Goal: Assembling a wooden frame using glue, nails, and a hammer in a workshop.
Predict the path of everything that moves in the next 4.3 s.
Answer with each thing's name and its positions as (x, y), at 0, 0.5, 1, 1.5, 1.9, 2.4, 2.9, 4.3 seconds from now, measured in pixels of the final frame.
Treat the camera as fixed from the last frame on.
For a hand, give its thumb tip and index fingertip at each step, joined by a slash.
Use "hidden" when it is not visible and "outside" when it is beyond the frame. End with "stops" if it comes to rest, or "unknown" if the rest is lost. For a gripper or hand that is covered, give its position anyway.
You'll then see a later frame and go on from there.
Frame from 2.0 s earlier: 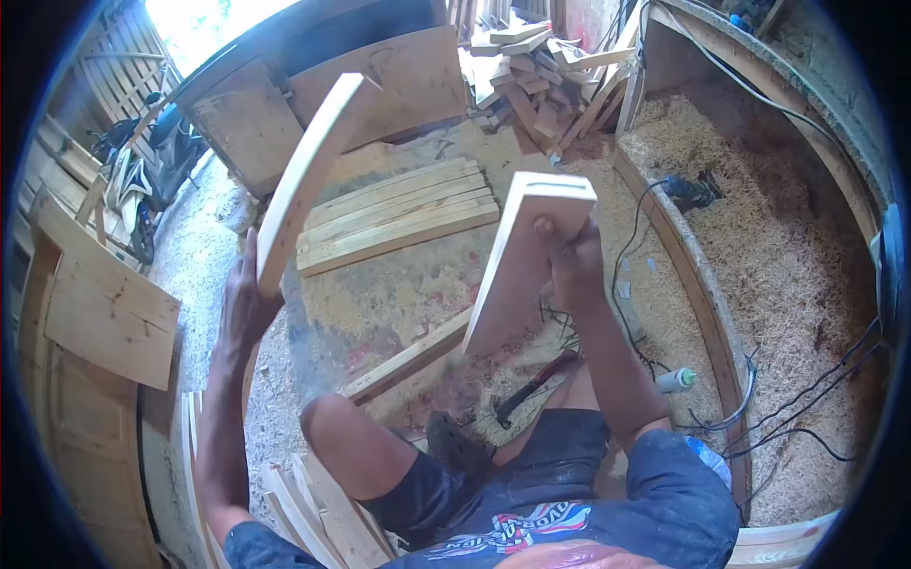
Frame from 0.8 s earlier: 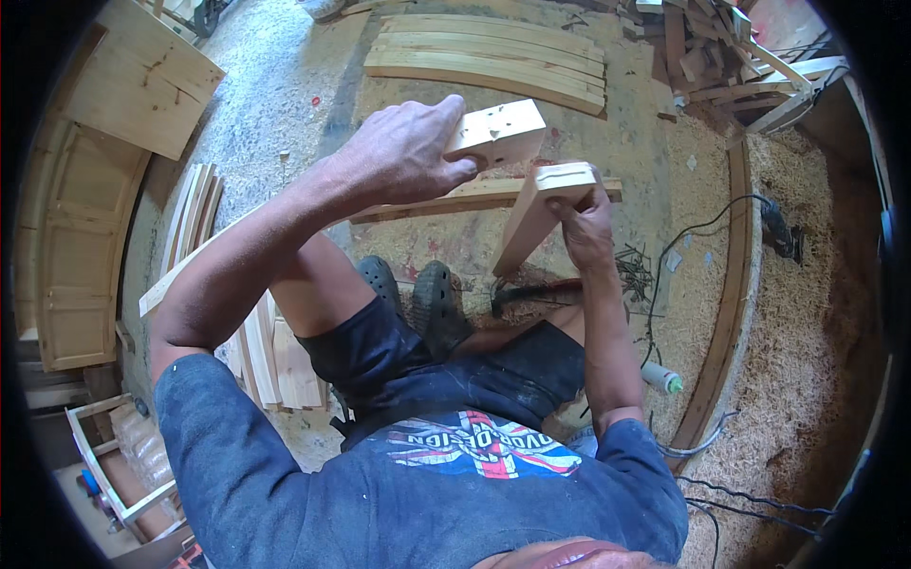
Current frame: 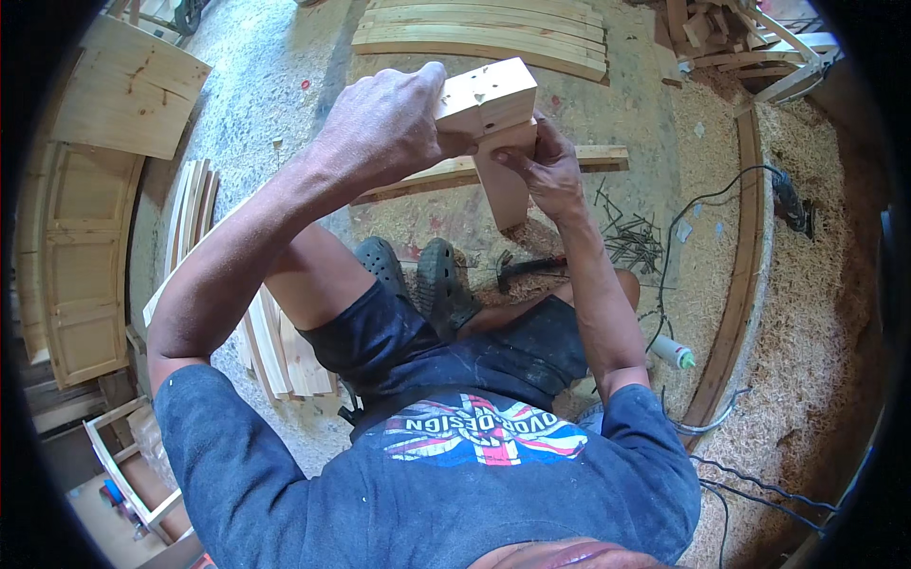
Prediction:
long wooden beam: (467, 105) (461, 108) (447, 96) (460, 98) (472, 94) (459, 99) (479, 110) (300, 188)
short tapered wooden board: (504, 182) (500, 189) (505, 167) (513, 167) (518, 161) (518, 168) stops
left hand: (464, 143)/(427, 101) (458, 144)/(421, 103) (443, 144)/(424, 97) (455, 146)/(428, 99) (477, 148)/(451, 99) (452, 145)/(439, 98) (476, 150)/(439, 105) (477, 152)/(448, 115)
right hand: (493, 157)/(505, 105) (481, 162)/(489, 113) (509, 135)/(525, 107) (518, 133)/(528, 119) (526, 131)/(534, 116) (642, 210)/(646, 208) (611, 223)/(621, 227) (538, 78)/(514, 33)

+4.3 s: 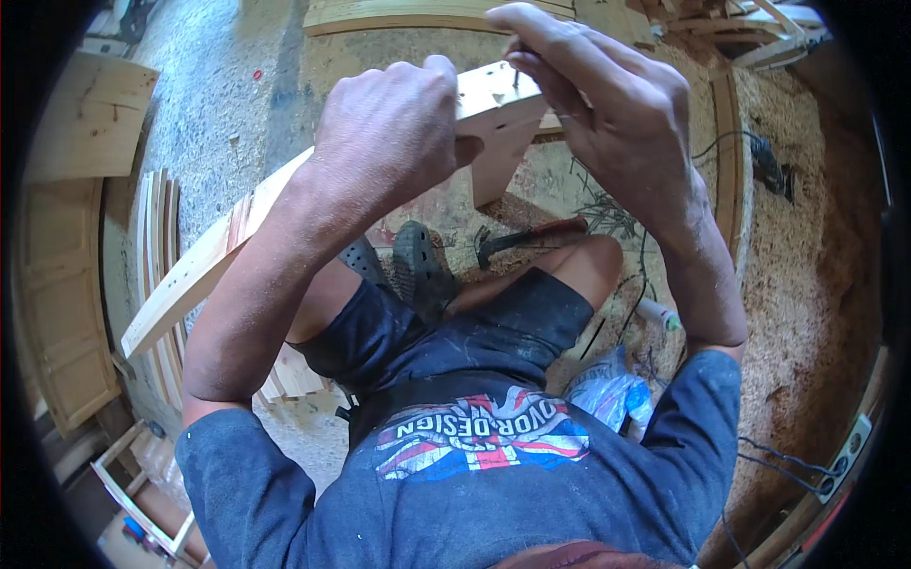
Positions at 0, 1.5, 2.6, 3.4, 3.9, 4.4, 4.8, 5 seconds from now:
long wooden beam: (263, 202) (449, 102) (258, 201) (260, 199) (274, 191) stops
short tapered wooden board: (498, 159) (506, 157) (487, 169) (492, 172) (500, 177) stops
claw hammer with red and black handle: (527, 236) (527, 236) (647, 122) hidden hidden hidden (870, 321) (645, 145)
long steel nail: (514, 74) (445, 71) (517, 61) (529, 75) (533, 84) (536, 90) (527, 92) (519, 94)
left hand: (453, 140)/(419, 101) (460, 154)/(415, 94) (463, 145)/(425, 102) (460, 142)/(424, 99) (474, 144)/(439, 98) (472, 146)/(436, 101) stops
right hand: (530, 63)/(505, 13) (509, 136)/(523, 117) (683, 170)/(660, 150) (789, 165)/(794, 102) unknown

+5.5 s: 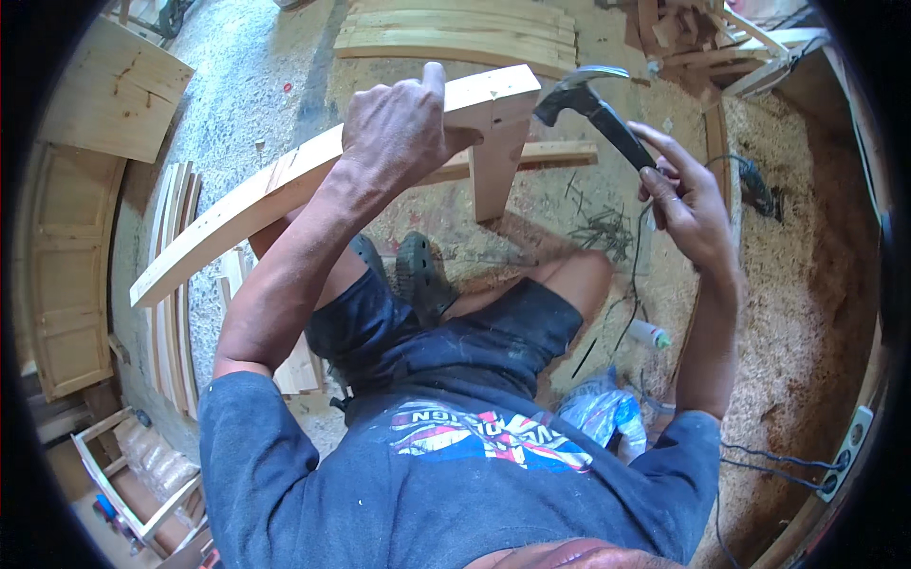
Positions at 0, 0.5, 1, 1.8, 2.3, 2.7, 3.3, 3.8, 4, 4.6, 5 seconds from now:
long wooden beam: (306, 168) (324, 109) (329, 104) (465, 104) (344, 77) (349, 88) (338, 95) (342, 77) (338, 80) (339, 79) (332, 86)
short tapered wooden board: (495, 171) (504, 173) (503, 174) (510, 168) (513, 158) (503, 170) (490, 177) (502, 181) (500, 179) (505, 174) (494, 180)
claw hammer with red and black handle: (615, 131) (565, 144) (574, 188) (538, 247) (538, 247) (538, 247) (538, 247) (538, 247) (538, 247) (646, 160) (535, 24)
long steel nail: (494, 88) (532, 106) (522, 112) hidden hidden (555, 109) (559, 123) (564, 111) (555, 106) (560, 104) (559, 112)
long steel nail: hidden hidden hidden hidden (603, 185) (592, 103) (513, 90) (535, 67) (526, 58) (526, 58) (531, 74)
left hand: (471, 136)/(424, 104) (478, 140)/(454, 94) (473, 143)/(459, 95) (456, 134)/(460, 81) (475, 114)/(469, 69) (490, 129)/(473, 88) (490, 141)/(482, 97) (499, 130)/(489, 84) (498, 130)/(486, 81) (499, 126)/(486, 82) (497, 130)/(483, 91)
right hand: (645, 174)/(635, 128) (567, 141)/(552, 136) (559, 170)/(556, 175) (595, 230)/(589, 229) (617, 200)/(611, 201) (625, 93)/(628, 90) (531, 62)/(549, 57) (545, 46)/(577, 37) (614, 144)/(625, 138) (647, 185)/(656, 154) (662, 81)/outside

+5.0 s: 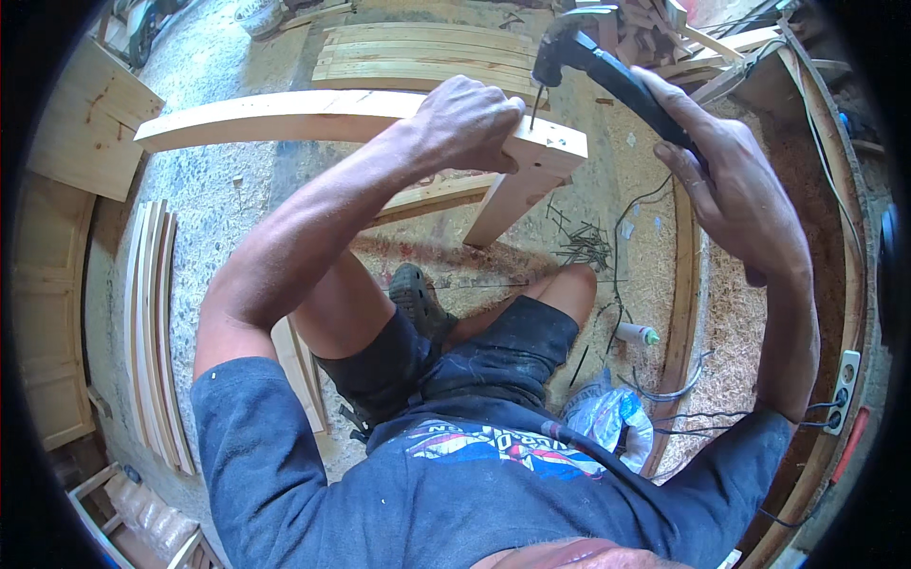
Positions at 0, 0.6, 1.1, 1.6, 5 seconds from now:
long wooden beam: (342, 115) (341, 121) (370, 105) (344, 121) (377, 107)
short tapered wooden board: (505, 206) (505, 209) (527, 201) (504, 205) (526, 222)
claw hammer with red and black handle: (641, 102) hidden (750, 139) (630, 138) (829, 270)
long steel nail: (562, 141) (573, 143) (581, 145) (554, 146) (589, 169)
long steel nail: (537, 107) (536, 124) (557, 114) (526, 127) (561, 152)
left hand: (506, 159)/(492, 122) (506, 164)/(491, 130) (506, 161)/(494, 120) (500, 165)/(489, 124) (527, 181)/(515, 137)
right hand: (679, 127)/(665, 59) (762, 97)/(770, 47) (693, 160)/(676, 106) (655, 187)/(647, 132) (867, 212)/(854, 212)

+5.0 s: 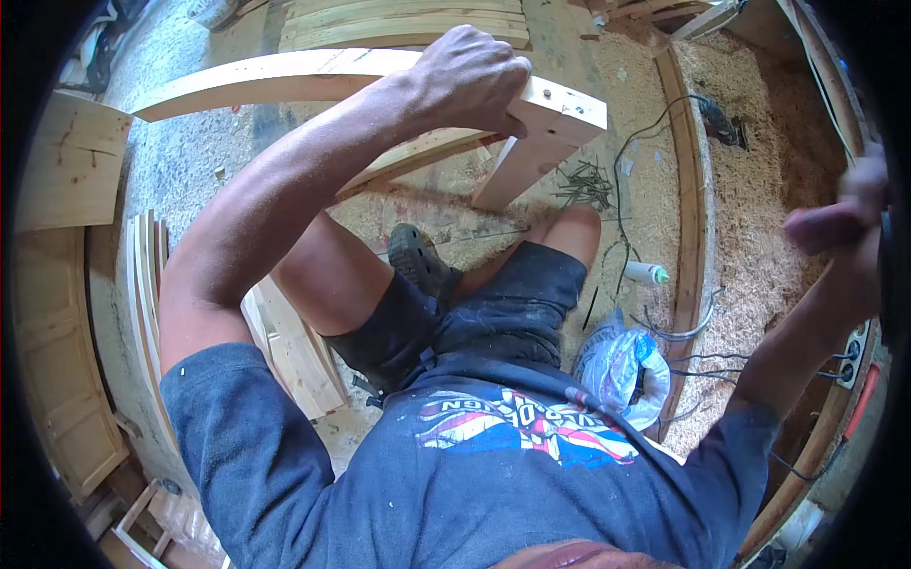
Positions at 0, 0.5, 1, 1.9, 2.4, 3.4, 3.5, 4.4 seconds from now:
long wooden beam: (342, 74) (355, 77) (359, 93) (172, 103) (252, 93) (353, 122) (358, 111) (343, 98)
short tapered wooden board: (518, 171) (531, 182) (533, 195) hidden hidden (225, 192) (228, 182) (216, 165)
claw hammer with red and black handle: (840, 220) (817, 232) (783, 231) (495, 226) (491, 258) stops
long steel nail: (579, 110) (596, 122) (592, 135) hidden hidden hidden hidden hidden
long steel nail: (547, 94) (563, 105) (559, 118) hidden hidden hidden hidden hidden
pale flat wooden plank: hidden hidden hidden hidden hidden (257, 382) (249, 359) (193, 337)
left hand: (514, 128)/(495, 82) (524, 141)/(512, 96) (520, 152)/(510, 104) unknown

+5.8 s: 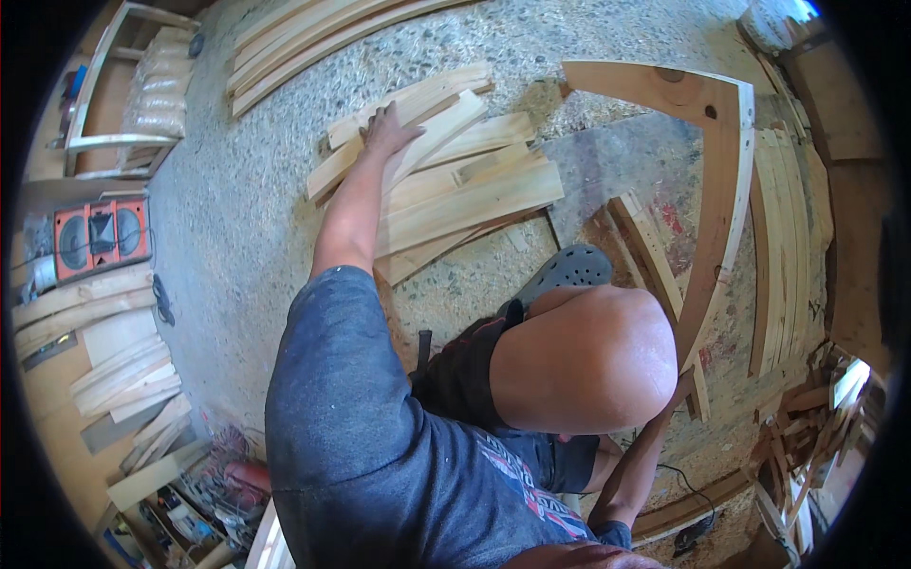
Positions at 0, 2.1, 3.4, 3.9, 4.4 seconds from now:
long wooden beam: (723, 228) (664, 200) (661, 197) (679, 198) (660, 190)
short tapered wooden board: (633, 85) (606, 63) (602, 68) (637, 76) (623, 85)
tapered wooden plank with a knot: (427, 131) (760, 280) (605, 339) (596, 330) (719, 361)
left hand: (422, 126)/(391, 100) (808, 272)/(786, 215) (588, 329)/(620, 308) (573, 343)/(619, 353) (695, 368)/(713, 359)
right hand: (672, 361)/(686, 356) (664, 358)/(679, 349) (668, 360)/(674, 351) (677, 351)/(681, 346) (663, 348)/(678, 340)

